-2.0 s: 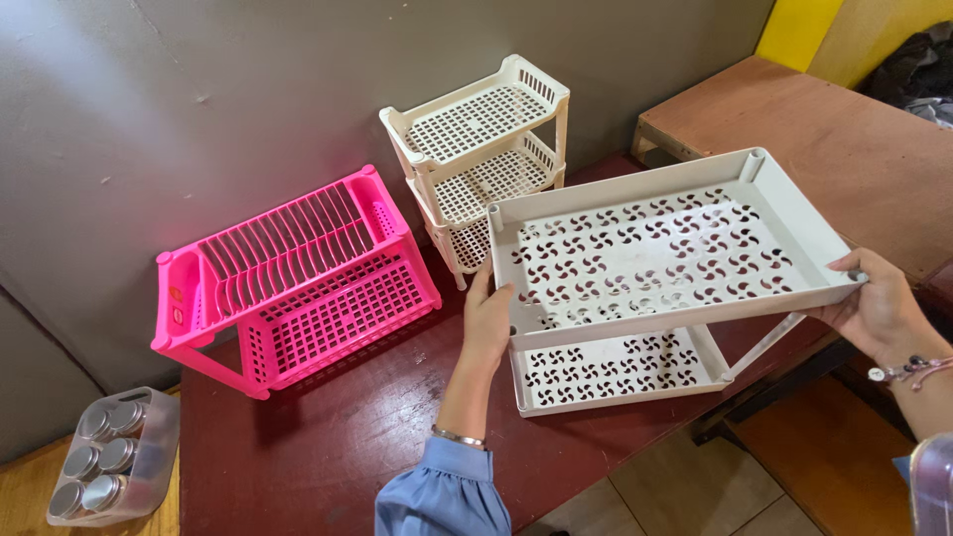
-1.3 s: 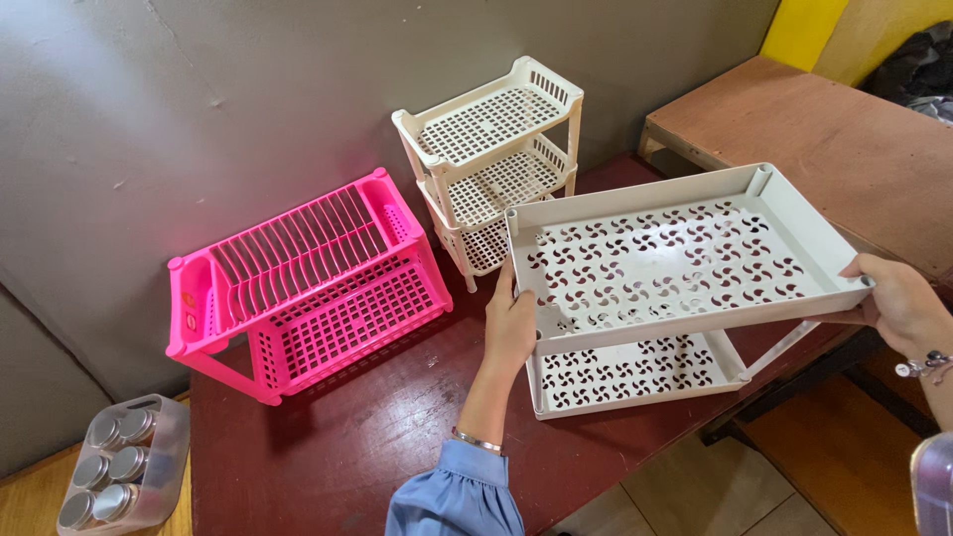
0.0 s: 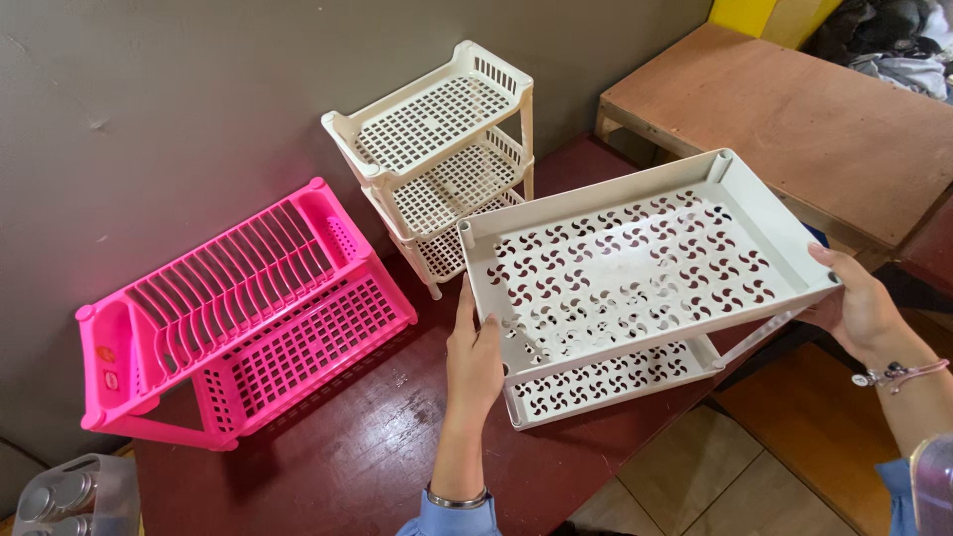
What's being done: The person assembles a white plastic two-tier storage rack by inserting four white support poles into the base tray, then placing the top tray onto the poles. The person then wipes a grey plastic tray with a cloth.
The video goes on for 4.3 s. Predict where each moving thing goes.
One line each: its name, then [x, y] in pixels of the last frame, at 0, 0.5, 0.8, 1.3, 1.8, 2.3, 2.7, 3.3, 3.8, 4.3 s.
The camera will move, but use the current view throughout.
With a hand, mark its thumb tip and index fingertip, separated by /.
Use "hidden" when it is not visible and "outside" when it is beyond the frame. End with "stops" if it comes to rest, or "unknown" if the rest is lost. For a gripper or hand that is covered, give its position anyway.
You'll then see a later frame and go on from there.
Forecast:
white two-tier plastic rack: [628, 290] [629, 289] [631, 287] [647, 288] [672, 289] [650, 280] [644, 281] [650, 279] [654, 263] [659, 250]
left hand: [490, 316]/[474, 275] [492, 313]/[472, 271] [521, 333]/[484, 295] [534, 328]/[520, 311] [547, 320]/[548, 307] [551, 320]/[559, 309] [546, 319]/[557, 314] [615, 243]/[598, 205] [602, 238]/[583, 203] [601, 233]/[581, 207]
right hand: [817, 247]/[784, 253] [819, 243]/[784, 243] [804, 216]/[801, 225] [702, 315]/[739, 275] [767, 287]/[772, 246] [637, 360]/[636, 293] [622, 366]/[613, 325] [630, 372]/[622, 332] [694, 298]/[700, 263] [672, 303]/[682, 259]

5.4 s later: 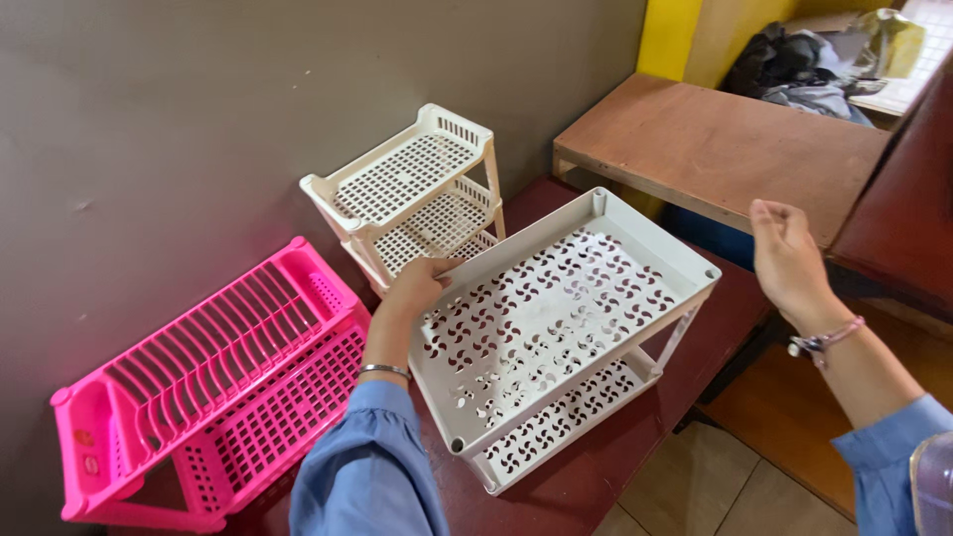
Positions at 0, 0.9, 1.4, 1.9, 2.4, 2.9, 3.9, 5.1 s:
white two-tier plastic rack: [554, 335] [544, 340] [561, 319] [603, 289] [604, 298] [568, 315] [568, 312] [580, 296]
left hand: [448, 279]/[465, 257] [439, 292]/[457, 270] [483, 351]/[428, 308] [526, 310]/[476, 269] [630, 285]/[594, 245] [560, 312]/[535, 259] [567, 305]/[545, 269] [639, 325]/[634, 327]
right hand: [759, 204]/[770, 210] [657, 241]/[673, 269] [677, 242]/[683, 273] [736, 246]/[722, 259] [731, 307]/[710, 324] [754, 266]/[741, 279] [662, 234]/[680, 227] [685, 289]/[682, 236]

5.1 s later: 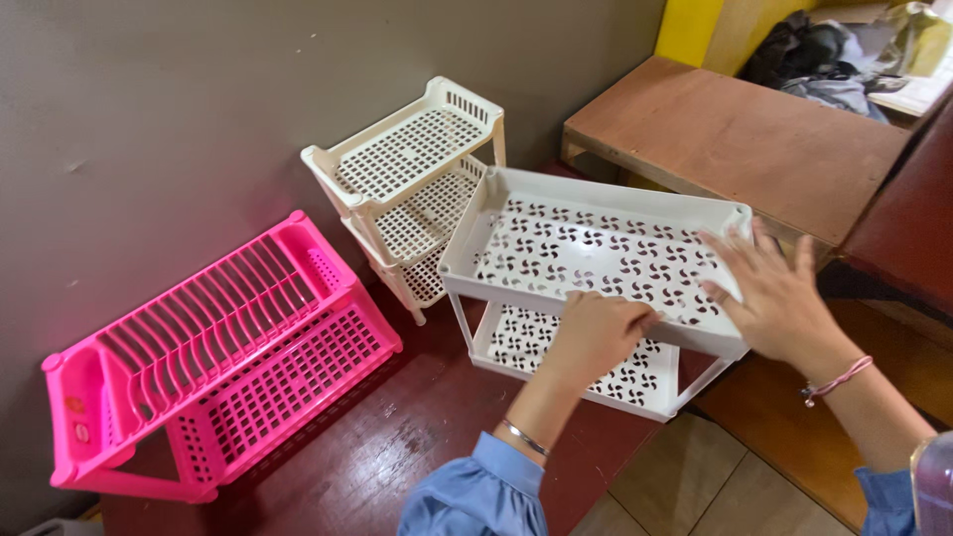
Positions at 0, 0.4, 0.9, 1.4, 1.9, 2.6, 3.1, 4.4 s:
white two-tier plastic rack: [593, 286] [609, 292] [611, 291] [607, 286] [621, 292] stops
left hand: [654, 318]/[647, 320] [669, 335]/[679, 312] [504, 265]/[478, 221] [494, 265]/[463, 230] [488, 262]/[473, 234] [485, 261]/[475, 234] [484, 269]/[469, 249] [473, 264]/[453, 263]
right hand: [704, 284]/[704, 228] [803, 237]/[828, 235] [765, 228]/[805, 230] [809, 202]/[828, 226] [780, 246]/[800, 307] [791, 248]/[796, 298] [760, 178]/[746, 205] [701, 174]/[710, 203]

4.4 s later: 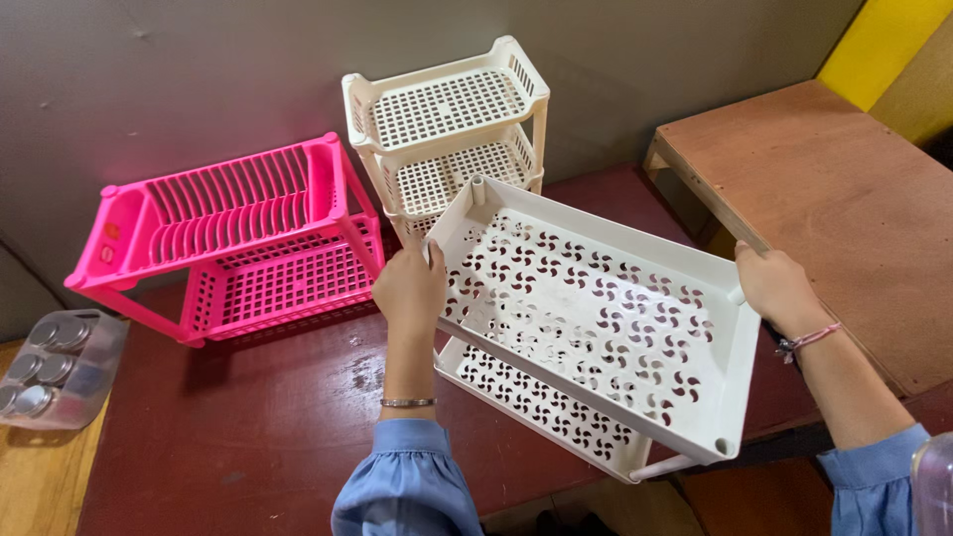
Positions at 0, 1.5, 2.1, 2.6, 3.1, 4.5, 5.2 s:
white two-tier plastic rack: [578, 331] [591, 330] [576, 347] [588, 363] [590, 353] [578, 354] [654, 325]
left hand: [431, 244]/[418, 236] [431, 303]/[413, 279] [429, 305]/[421, 289] [435, 314]/[436, 286] [425, 331]/[450, 280] [426, 334]/[452, 285] [468, 256]/[508, 256]
right hand: [743, 244]/[745, 281] [779, 322]/[761, 334] [745, 322]/[768, 327] [764, 356]/[780, 387] [809, 379]/[787, 411] [783, 393]/[758, 374] [881, 365]/[850, 336]

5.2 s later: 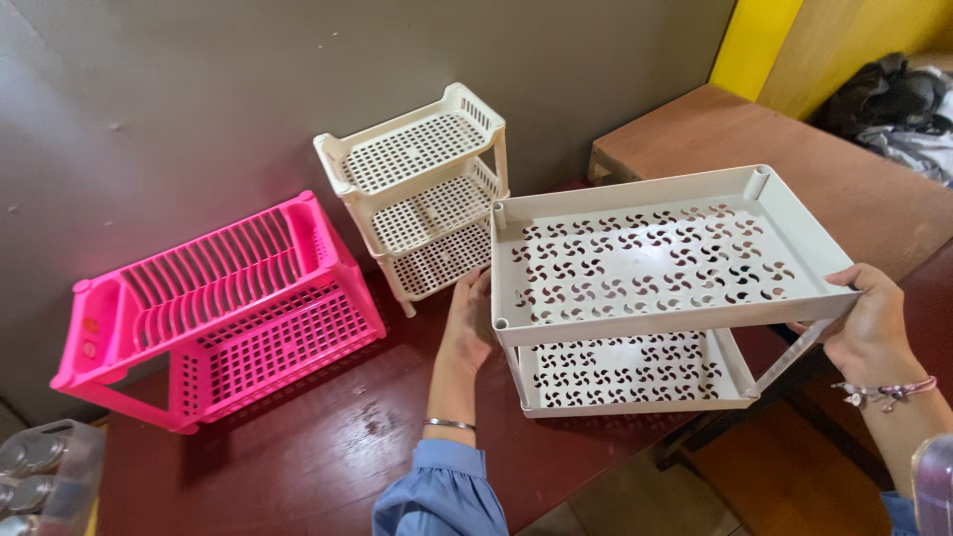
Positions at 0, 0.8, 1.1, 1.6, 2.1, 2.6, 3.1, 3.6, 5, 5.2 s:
white two-tier plastic rack: [652, 290] [725, 165] [722, 138] [706, 123] [659, 142] [649, 174] [652, 148] [636, 166] [627, 156] [627, 156]
crumpled grey cloth: [567, 234] [567, 234] [567, 234] [568, 245] [551, 278] [496, 332] [490, 344] [490, 339] [490, 311] [490, 311]
left hand: [474, 268]/[507, 263] [566, 300]/[554, 271] [576, 287]/[567, 256] [574, 284]/[565, 266] [531, 303]/[532, 289] [489, 351]/[476, 336] [557, 307]/[535, 274] [513, 355]/[512, 330] [649, 336]/[641, 326] [742, 308]/[734, 301]
right hand: [839, 272]/[807, 260] [909, 172]/[894, 150] [861, 168]/[843, 164] [848, 165]/[833, 159] [774, 168]/[770, 152] [791, 125]/[779, 120] [738, 158]/[744, 157] [697, 172]/[688, 173] [705, 337]/[728, 280] [763, 317]/[785, 266]

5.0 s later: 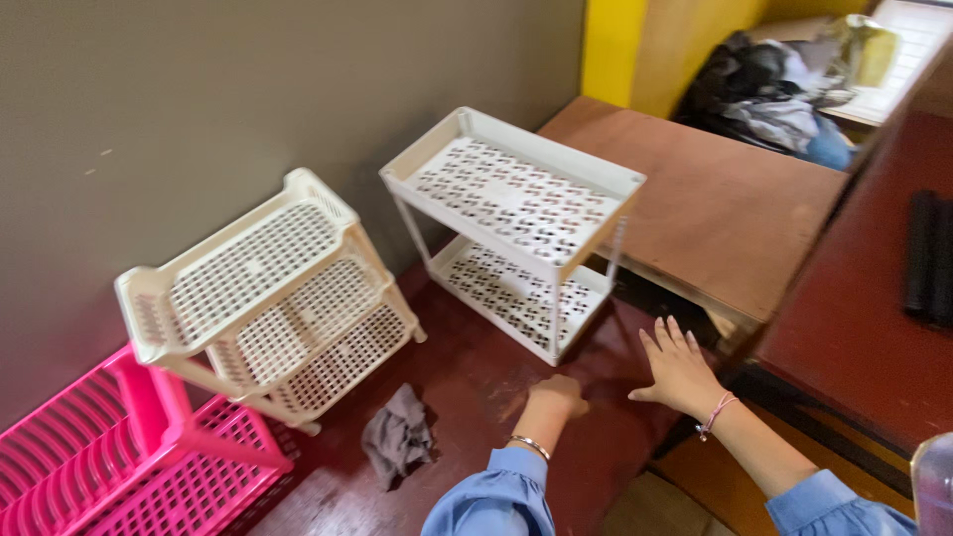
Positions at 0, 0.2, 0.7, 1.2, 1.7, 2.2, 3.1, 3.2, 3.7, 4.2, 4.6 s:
grey slotted plastic tray: hidden outside outside outside outside outside outside outside [812, 412] [443, 504] outside
left hand: [581, 400]/[572, 385] [664, 365]/[655, 353] [896, 380]/[906, 324] outside outside outside outside outside/[942, 357] [513, 458]/[501, 398] outside outside
right hand: [634, 400]/[645, 329] [685, 380]/[694, 319] outside outside outside outside outside outside [869, 524]/[920, 490] [660, 400]/[664, 383] [584, 419]/[586, 433]

